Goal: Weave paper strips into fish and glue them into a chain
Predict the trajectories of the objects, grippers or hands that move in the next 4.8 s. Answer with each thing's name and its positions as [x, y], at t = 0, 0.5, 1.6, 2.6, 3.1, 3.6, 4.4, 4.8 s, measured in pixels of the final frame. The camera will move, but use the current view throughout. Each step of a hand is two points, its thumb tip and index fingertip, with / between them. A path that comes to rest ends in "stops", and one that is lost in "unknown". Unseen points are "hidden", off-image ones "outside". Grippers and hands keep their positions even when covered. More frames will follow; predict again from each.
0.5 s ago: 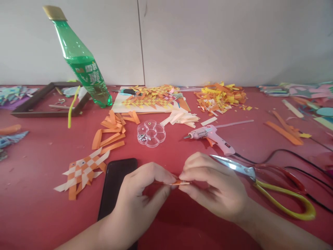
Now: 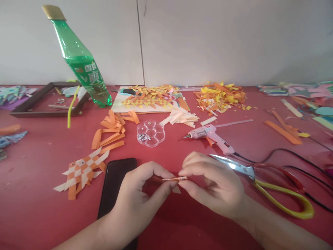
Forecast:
orange and cream woven paper fish: [175, 179] [175, 179] [172, 169] [182, 174] [182, 181] stops
orange and cream woven paper fish: [87, 164] [87, 164] [87, 164] [87, 164] [87, 164] [87, 164] [82, 161] [43, 184]
left hand: [172, 179]/[172, 182] [172, 180]/[172, 182] [166, 164]/[165, 165] [157, 159]/[158, 148] [83, 168]/[80, 162] [80, 166]/[77, 158] [78, 161]/[72, 158] [52, 164]/[60, 161]
right hand: [183, 179]/[181, 178] [184, 178]/[180, 177] [183, 170]/[180, 166] [190, 165]/[193, 172] [191, 161]/[185, 162] [191, 158]/[186, 162] stops

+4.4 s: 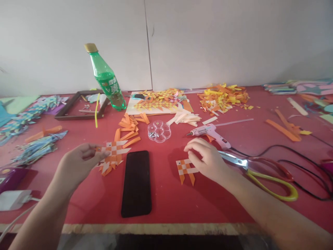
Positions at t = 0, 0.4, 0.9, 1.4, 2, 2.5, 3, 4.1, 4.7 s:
orange and cream woven paper fish: [113, 150] [91, 164] hidden hidden [104, 162] stops
orange and cream woven paper fish: hidden [110, 169] [105, 172] [103, 154] [99, 137] [168, 166] [170, 161] [164, 153] [163, 152]
orange and cream woven paper fish: hidden [110, 161] [108, 160] [109, 147] [107, 132] [176, 166] [189, 164] [176, 164] [176, 164]
pink hot glue gun: [208, 131] [208, 131] [208, 131] [208, 131] [208, 131] [208, 131] [208, 131] [208, 130] [217, 141]
left hand: [109, 151]/[103, 149] [92, 153]/[93, 152] [111, 163]/[115, 152] [112, 147]/[106, 142] [101, 129]/[99, 127] [176, 171]/[165, 157] [167, 154]/[163, 157] [166, 154]/[161, 153] [166, 152]/[160, 149]
right hand: [192, 151]/[187, 153] [192, 150]/[187, 153] [192, 150]/[187, 153] [190, 152]/[186, 155] [181, 165]/[184, 166] [180, 166]/[184, 166] [192, 156]/[199, 163] [215, 138]/[216, 137] [199, 146]/[196, 140]

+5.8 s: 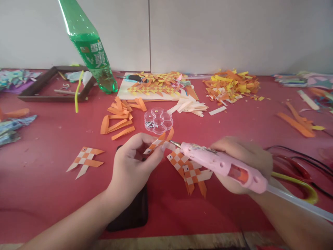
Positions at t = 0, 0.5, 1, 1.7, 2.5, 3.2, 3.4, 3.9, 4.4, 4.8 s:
orange and cream woven paper fish: [157, 143] [158, 145] [157, 145] [156, 144] [153, 138] [158, 138] [159, 141] [168, 149] [169, 151] [168, 159]
orange and cream woven paper fish: [180, 160] [180, 160] [180, 160] [180, 160] [180, 160] [188, 154] [197, 150] [191, 156] stops
pink hot glue gun: [221, 165] [221, 170] [226, 166] [221, 168] [217, 124] [220, 125] stops
left hand: [164, 145]/[159, 150] [164, 146]/[159, 151] [163, 148]/[160, 151] [164, 146]/[158, 151] [158, 139]/[157, 141] [162, 141]/[162, 143] [164, 143]/[165, 148] [174, 155]/[179, 153] [176, 157]/[178, 153] [179, 162]/[176, 156]
right hand: [208, 156]/[210, 156] [214, 156]/[214, 159] [216, 154]/[216, 157] [213, 157]/[215, 158] [219, 125]/[219, 123] [187, 156]/[195, 156] [197, 150]/[205, 146] [192, 153]/[197, 136] [192, 154]/[196, 138] [194, 160]/[201, 142]

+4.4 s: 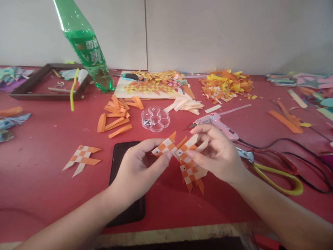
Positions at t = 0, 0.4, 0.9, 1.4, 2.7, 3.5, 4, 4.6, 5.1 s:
orange and cream woven paper fish: [165, 147] [165, 155] [167, 157] [168, 158] [170, 161] [169, 163] [171, 169] [168, 165] [166, 160]
orange and cream woven paper fish: [187, 151] [188, 150] [189, 152] [190, 153] [191, 156] [192, 159] [195, 165] [193, 162] [189, 156]
left hand: [172, 153]/[174, 149] [175, 158]/[172, 152] [176, 161]/[173, 158] [177, 162]/[177, 159] [174, 162]/[178, 162] [172, 166]/[177, 163] [171, 172]/[180, 154] [181, 160]/[172, 147] [178, 154]/[168, 147]
right hand: [187, 150]/[191, 134] [190, 156]/[195, 138] [190, 156]/[197, 139] [189, 159]/[196, 134] [189, 160]/[198, 140] [188, 165]/[196, 140] [194, 164]/[196, 150] [195, 165]/[198, 161] [181, 159]/[185, 159]

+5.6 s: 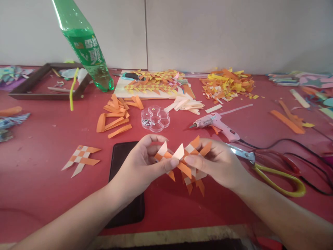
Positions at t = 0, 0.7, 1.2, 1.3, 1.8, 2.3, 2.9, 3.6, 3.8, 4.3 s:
orange and cream woven paper fish: [166, 159] [164, 158] [163, 159] [163, 159] [165, 167] [165, 163] [161, 161] [159, 143] [151, 139] [154, 144]
orange and cream woven paper fish: [192, 156] [191, 157] [192, 159] [192, 159] [192, 166] [192, 162] [190, 162] [186, 150] [178, 143] [180, 151]
left hand: [180, 162]/[167, 144] [180, 155]/[167, 148] [180, 157]/[166, 151] [180, 157]/[167, 151] [182, 164]/[176, 157] [182, 163]/[173, 148] [180, 160]/[168, 149] [169, 145]/[162, 133] [164, 142]/[154, 131] [169, 148]/[158, 132]
right hand: [183, 158]/[186, 159] [185, 160]/[187, 162] [184, 164]/[189, 165] [184, 164]/[190, 166] [183, 169]/[189, 171] [186, 164]/[189, 166] [188, 161]/[190, 165] [200, 155]/[194, 158] [201, 148]/[199, 128] [188, 154]/[189, 161]

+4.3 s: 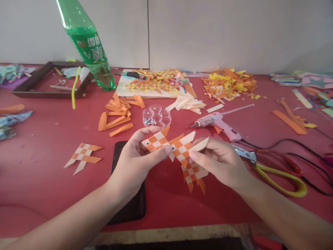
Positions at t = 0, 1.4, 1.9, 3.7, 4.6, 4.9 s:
orange and cream woven paper fish: [156, 142] [152, 146] [151, 140] [128, 126] stops
orange and cream woven paper fish: [182, 149] [178, 153] [176, 149] [150, 130] stops
pink hot glue gun: [215, 122] [215, 122] [215, 122] [210, 154] [208, 156] [208, 156]
left hand: [170, 146]/[160, 130] [171, 146]/[159, 136] [166, 141]/[155, 129] [161, 135]/[158, 131] [158, 133]/[155, 136] [158, 133]/[156, 132]
right hand: [190, 153]/[191, 159] [190, 156]/[188, 162] [192, 153]/[191, 160] [201, 154]/[193, 147] [205, 154]/[201, 154] [203, 153]/[201, 155]

